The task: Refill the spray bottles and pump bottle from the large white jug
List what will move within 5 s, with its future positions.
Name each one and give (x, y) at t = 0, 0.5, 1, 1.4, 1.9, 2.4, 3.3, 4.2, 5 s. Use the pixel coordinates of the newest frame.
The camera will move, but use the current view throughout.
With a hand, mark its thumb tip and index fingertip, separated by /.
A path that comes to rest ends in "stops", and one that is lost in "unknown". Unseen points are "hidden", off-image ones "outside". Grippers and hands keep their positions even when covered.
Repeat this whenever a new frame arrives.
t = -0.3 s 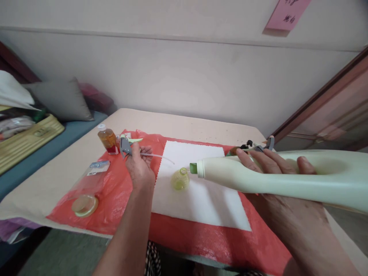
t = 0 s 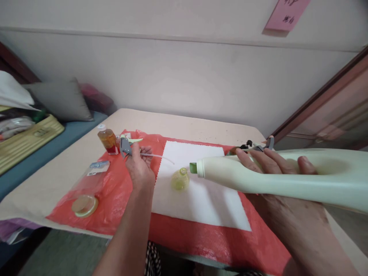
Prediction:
large white detergent jug: (308, 176) (308, 175) (303, 172) (302, 171) (301, 167) (301, 167) (303, 169) (219, 150) (217, 151)
gray trigger spray head with tube: (127, 146) (127, 146) (128, 146) (128, 145) (128, 145) (128, 145) (127, 146) (126, 146) (148, 142)
left hand: (135, 142)/(141, 148) (137, 142)/(142, 148) (137, 142)/(143, 148) (137, 142)/(143, 148) (137, 142)/(143, 148) (137, 142)/(143, 148) (136, 142)/(142, 148) (135, 142)/(142, 147) (160, 142)/(165, 148)
right hand: (252, 176)/(237, 151) (249, 176)/(234, 152) (246, 175)/(232, 152) (246, 174)/(230, 152) (244, 173)/(226, 153) (244, 174)/(226, 153) (247, 173)/(228, 153) (212, 152)/(220, 149) (199, 186)/(203, 169)

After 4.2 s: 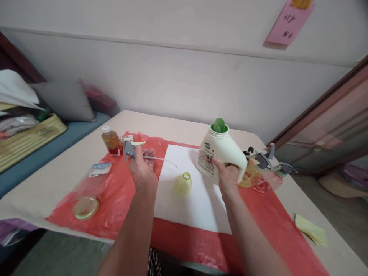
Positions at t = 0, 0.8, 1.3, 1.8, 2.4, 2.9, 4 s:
gray trigger spray head with tube: (130, 148) (152, 145) (193, 173) (186, 166) (176, 149) (172, 147) (169, 153)
translucent yellow spray bottle: (183, 185) (183, 185) (192, 190) (189, 186) (204, 187) (206, 179) (199, 182)
left hand: (139, 144)/(145, 150) (164, 145)/(168, 152) (201, 180)/(196, 180) (192, 174)/(187, 172) (189, 162)/(191, 160) (184, 157)/(187, 156) (180, 154)/(183, 155)
right hand: (213, 157)/(221, 154) (200, 190)/(204, 173) (187, 196)/(191, 177) (182, 198)/(188, 173) (197, 190)/(200, 174) (212, 179)/(199, 177) (200, 186)/(192, 180)

